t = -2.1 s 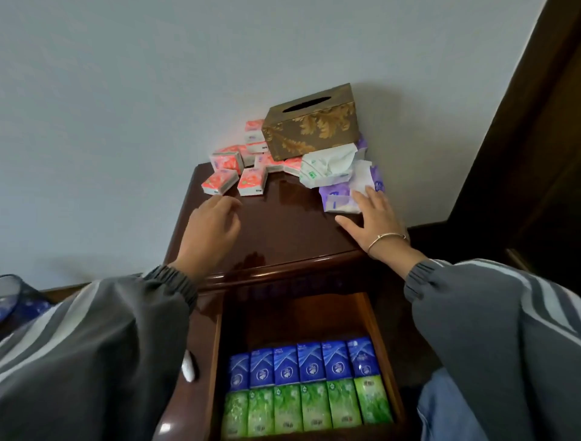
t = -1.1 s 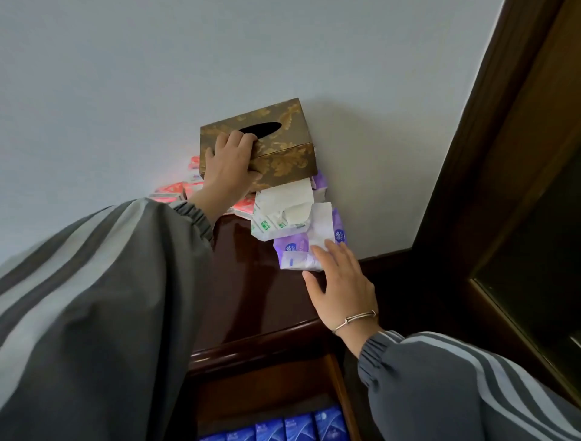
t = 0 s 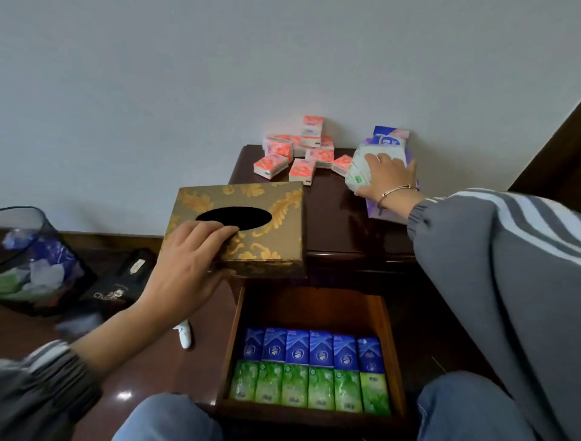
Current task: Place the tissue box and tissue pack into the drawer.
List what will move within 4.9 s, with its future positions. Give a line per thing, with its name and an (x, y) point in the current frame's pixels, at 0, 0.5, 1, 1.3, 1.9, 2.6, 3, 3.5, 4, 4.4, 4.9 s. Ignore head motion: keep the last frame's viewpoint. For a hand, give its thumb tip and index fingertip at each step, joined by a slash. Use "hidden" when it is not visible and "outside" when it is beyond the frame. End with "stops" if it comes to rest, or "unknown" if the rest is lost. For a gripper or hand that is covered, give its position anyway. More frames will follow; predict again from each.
gold patterned tissue box: (238, 227) (224, 231) (240, 353) (283, 359) (291, 326) (284, 323) (285, 326) (285, 326) (287, 324) (298, 330) (288, 316)
white and green tissue pack: (370, 166) (371, 145) (370, 327) (386, 354) (369, 319) (350, 309) (351, 308) stops
left hand: (233, 267)/(232, 229) (222, 272)/(221, 234) (224, 398)/(240, 339) (276, 384)/(288, 334) (286, 348)/(291, 307) (276, 353)/(281, 310) (281, 356)/(284, 312) (276, 354)/(279, 312) (282, 350)/(285, 307) (271, 337)/(248, 303) (254, 345)/(244, 318)
right hand: (357, 190)/(369, 163) (383, 165)/(375, 162) (417, 350)/(394, 327) (411, 356)/(388, 346) (382, 332)/(369, 325) (348, 331)/(347, 308) (346, 320)/(345, 317) (353, 330)/(350, 323) (326, 318)/(328, 329) (331, 326)/(334, 340) (321, 304)/(324, 320)

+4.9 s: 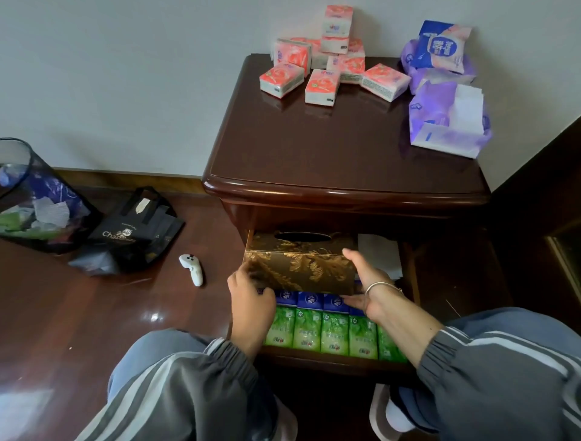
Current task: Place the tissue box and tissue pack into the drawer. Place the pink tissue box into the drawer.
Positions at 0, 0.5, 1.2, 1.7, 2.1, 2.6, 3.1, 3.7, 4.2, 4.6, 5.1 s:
gold patterned tissue box: (301, 263) (298, 257) (303, 252) (304, 252) (302, 250) (301, 251) (300, 254) (300, 254) (300, 254) hidden hidden
wooden drawer: (343, 218) (343, 218) (343, 218) (343, 218) (343, 218) (343, 218) (343, 218) (341, 218) (339, 239) (339, 243) (335, 263)
left hand: (264, 292)/(253, 263) (256, 286)/(252, 250) (256, 275)/(253, 239) (254, 277)/(252, 243) (256, 274)/(251, 246) (272, 272)/(265, 245) (252, 254)/(234, 231) (242, 218)/(223, 192) (208, 257)/(214, 244) (290, 269)/(291, 230) (333, 327)/(297, 330)
right hand: (340, 250)/(343, 268) (333, 239)/(338, 255) (343, 235)/(341, 243) (338, 261)/(335, 254) (337, 269)/(340, 264) (342, 274)/(344, 250) (378, 261)/(371, 250) (435, 241)/(467, 214) (485, 270)/(470, 251) (413, 297)/(413, 256) (407, 339)/(394, 324)

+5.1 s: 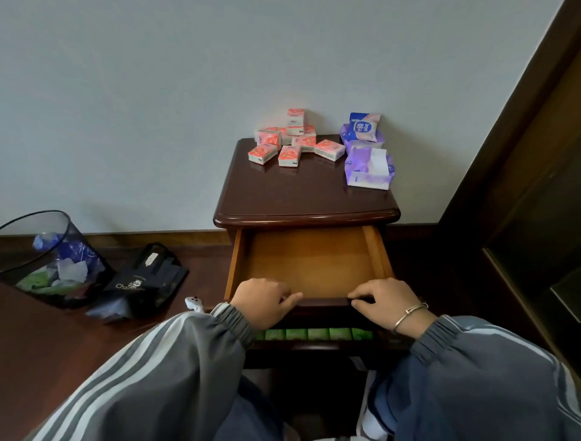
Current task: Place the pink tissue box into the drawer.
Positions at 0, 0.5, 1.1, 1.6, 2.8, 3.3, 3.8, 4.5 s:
pink pocket tissue pack: (262, 154) (262, 154) (262, 154) (262, 154) hidden (262, 189) (264, 178) (258, 174)
pink pocket tissue pack: (269, 140) (269, 140) (269, 140) (269, 140) (274, 138) (258, 168) (247, 171) (242, 171)
pink pocket tissue pack: (330, 150) (330, 150) (330, 150) (330, 150) (330, 150) (330, 150) (330, 150) (317, 136)
left hand: (302, 291)/(281, 302) (295, 306)/(263, 328) (261, 242)/(266, 236) (261, 173)/(247, 159) (268, 150)/(266, 130) (266, 175)/(246, 162) (261, 172)/(237, 162) (256, 170)/(229, 161)
right hand: (349, 296)/(344, 292) (351, 314)/(350, 319) (371, 206)/(379, 191) (341, 186)/(358, 168) (343, 189)/(356, 174) (346, 190)/(358, 174) (335, 168)/(337, 161) (311, 141)/(328, 130)

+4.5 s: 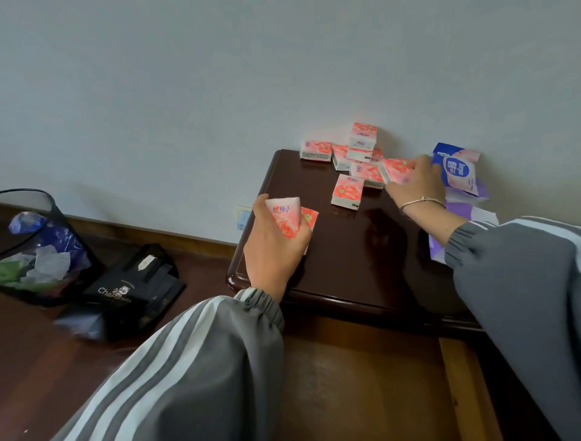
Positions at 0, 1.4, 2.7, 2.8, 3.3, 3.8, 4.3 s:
pink pocket tissue pack: (308, 224) (248, 300) (193, 369) (194, 370) (200, 369) (206, 371) (215, 372)
pink pocket tissue pack: (284, 216) (203, 310) (137, 388) (138, 389) (147, 387) (152, 387) (163, 385)
pink pocket tissue pack: (348, 192) (350, 402) outside outside outside outside hidden
pink pocket tissue pack: (396, 172) (376, 377) (329, 405) (324, 410) (329, 437) (312, 413) (264, 419)
left hand: (305, 216)/(267, 194) (235, 294)/(194, 276) (170, 367)/(148, 353) (171, 368)/(150, 352) (180, 366)/(157, 351) (185, 366)/(162, 350) (195, 366)/(170, 352)
right hand: (386, 178)/(414, 167) (346, 410)/(365, 351) (332, 414)/(333, 404) (325, 416)/(330, 406) (314, 426)/(289, 428) (312, 412)/(330, 372) outside/(263, 421)

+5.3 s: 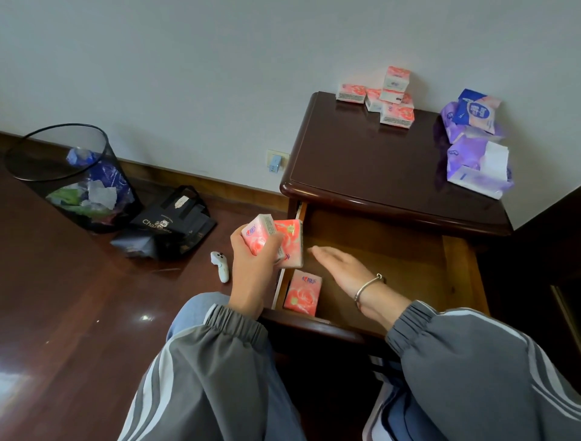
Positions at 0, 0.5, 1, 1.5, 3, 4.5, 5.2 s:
pink pocket tissue pack: (290, 243) (344, 246) (370, 293) (340, 264) (309, 254) (318, 253) (318, 253)
pink pocket tissue pack: (260, 235) (313, 260) (339, 286) (318, 262) hidden hidden hidden
left hand: (278, 233)/(255, 222) (314, 246)/(310, 239) (335, 250)/(353, 260) (330, 254)/(335, 260) (298, 268)/(294, 268) (331, 137)/(324, 116) (371, 98)/(368, 89)
right hand: (312, 245)/(304, 248) (356, 247)/(347, 235) (370, 263)/(365, 264) (344, 260)/(338, 256) (316, 253)/(312, 256) (431, 141)/(443, 121) (378, 98)/(387, 75)

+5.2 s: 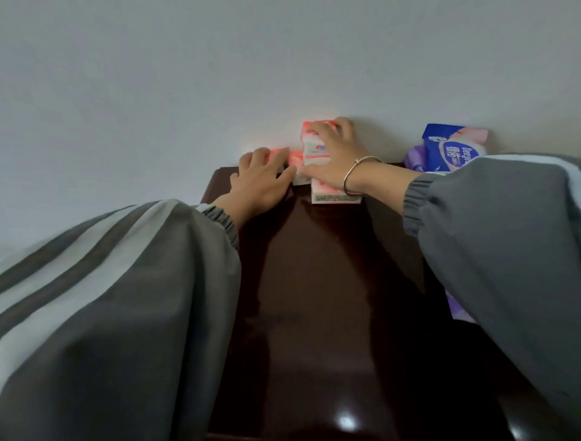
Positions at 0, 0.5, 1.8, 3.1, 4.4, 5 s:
pink pocket tissue pack: (272, 156) (266, 174) (234, 289) outside outside outside
pink pocket tissue pack: (317, 137) (325, 159) (365, 257) outside outside outside
pink pocket tissue pack: (316, 162) (325, 187) (335, 267) outside outside outside
pink pocket tissue pack: (297, 167) (297, 167) (292, 353) outside outside outside
pink pocket tissue pack: (334, 193) (334, 193) (407, 352) (436, 364) stops
pink pocket tissue pack: hidden hidden (338, 288) (307, 259) stops
left hand: (291, 166)/(288, 151) (294, 189)/(296, 172) (262, 316)/(199, 308) outside outside outside
right hand: (300, 166)/(306, 128) (331, 199)/(313, 147) (332, 297)/(386, 224) outside outside outside

